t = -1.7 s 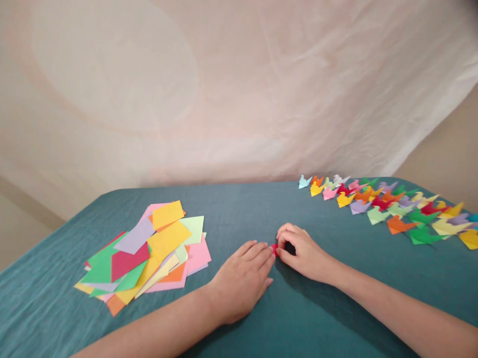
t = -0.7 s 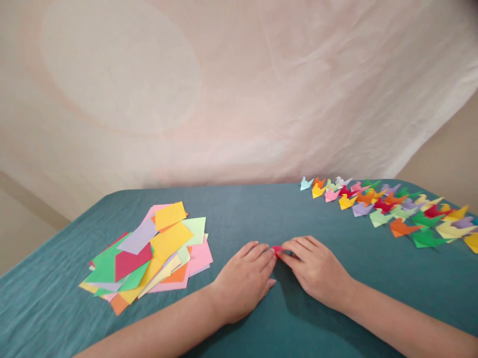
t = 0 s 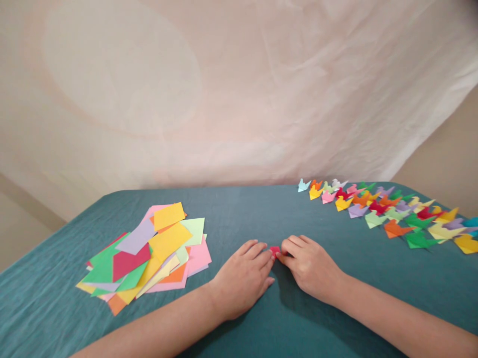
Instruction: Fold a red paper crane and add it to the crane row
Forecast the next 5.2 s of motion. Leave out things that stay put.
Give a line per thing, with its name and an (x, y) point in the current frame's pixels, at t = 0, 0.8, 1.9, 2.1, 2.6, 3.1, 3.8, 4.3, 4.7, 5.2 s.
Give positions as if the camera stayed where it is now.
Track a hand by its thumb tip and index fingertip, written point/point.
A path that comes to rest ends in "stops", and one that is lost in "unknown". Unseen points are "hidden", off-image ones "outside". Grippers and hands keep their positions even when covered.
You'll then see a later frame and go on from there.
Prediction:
left hand: (276, 282)/(277, 260) (274, 280)/(274, 259) (262, 266)/(276, 258) (262, 270)/(277, 261) (262, 270)/(278, 260) (263, 271)/(276, 261) (262, 276)/(279, 264) (270, 277)/(278, 264) (272, 276)/(275, 269) (276, 256)/(277, 232)
right hand: (282, 257)/(282, 264) (282, 258)/(273, 259) (285, 254)/(274, 259) (286, 253)/(273, 258) (288, 251)/(276, 249) (283, 254)/(270, 249) (286, 242)/(275, 234) (277, 254)/(280, 248) (277, 253)/(280, 248) (280, 248)/(283, 250)

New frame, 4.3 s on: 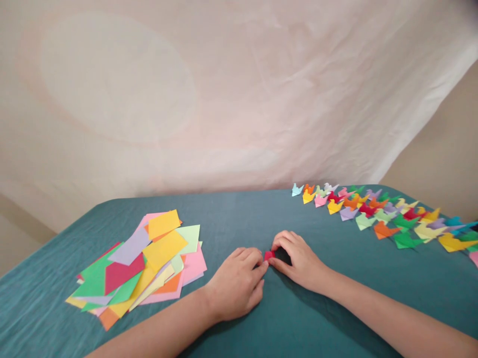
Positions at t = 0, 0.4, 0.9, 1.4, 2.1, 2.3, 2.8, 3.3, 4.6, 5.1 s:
folded red origami paper: (270, 256) (269, 258) (270, 257) (271, 243) (273, 244) (272, 241) (271, 240) (274, 248) stops
left hand: (264, 283)/(272, 270) (267, 282)/(269, 274) (271, 262)/(271, 237) (274, 244)/(267, 235) (270, 240)/(269, 246) (269, 238)/(267, 244) (269, 239)/(267, 242) (271, 245)/(271, 248) (269, 243)/(271, 247) (269, 240)/(270, 243)
right hand: (272, 259)/(275, 254) (271, 258)/(275, 253) (275, 253)/(277, 255) (277, 243)/(273, 247) (275, 244)/(273, 248) (271, 248)/(278, 257) (271, 248)/(278, 256) (278, 242)/(278, 244) (279, 248)/(274, 248) (275, 246)/(277, 254)

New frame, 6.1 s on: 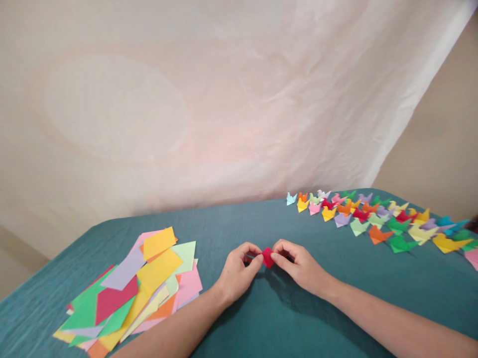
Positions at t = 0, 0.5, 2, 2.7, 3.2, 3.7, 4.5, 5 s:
left hand: (263, 257)/(263, 258) (263, 255)/(262, 248) (265, 270)/(271, 266) (267, 274)/(274, 263) (267, 274)/(274, 263) (268, 276)/(274, 264) (266, 274)/(272, 262) (265, 274)/(270, 264)
right hand: (273, 255)/(274, 262) (273, 253)/(272, 258) (276, 260)/(271, 261) (285, 270)/(273, 266) stops

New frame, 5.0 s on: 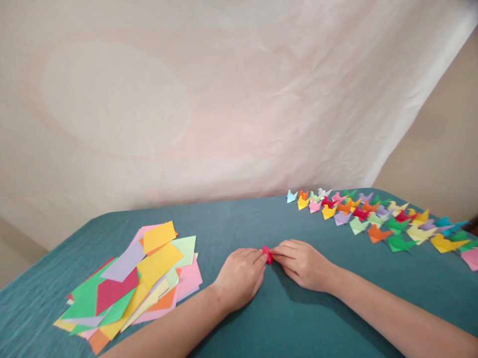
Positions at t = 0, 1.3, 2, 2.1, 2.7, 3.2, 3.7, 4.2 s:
left hand: (265, 269)/(270, 259) (265, 255)/(263, 256) (267, 253)/(264, 253) (266, 254)/(265, 252) (265, 254)/(267, 251) (267, 253)/(266, 251) (266, 253)/(266, 250) (262, 252)/(266, 249)
right hand: (282, 264)/(270, 262) (281, 265)/(268, 260) (280, 264)/(270, 264) (280, 265)/(269, 264) (278, 248)/(272, 248) (272, 250)/(266, 249) (269, 251)/(266, 248) (268, 252)/(266, 249)

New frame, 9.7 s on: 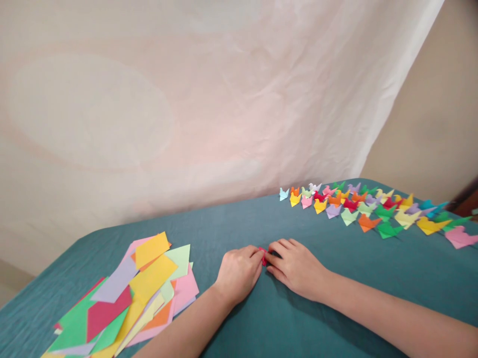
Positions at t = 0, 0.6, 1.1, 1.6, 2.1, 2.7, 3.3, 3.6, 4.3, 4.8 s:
right hand: (269, 268)/(265, 259) (267, 277)/(269, 262) (269, 275)/(269, 259) (275, 264)/(269, 257) (277, 266)/(267, 255) (277, 263)/(267, 262) (273, 268)/(270, 271) (275, 256)/(267, 260) (273, 256)/(268, 256) (274, 256)/(265, 254)

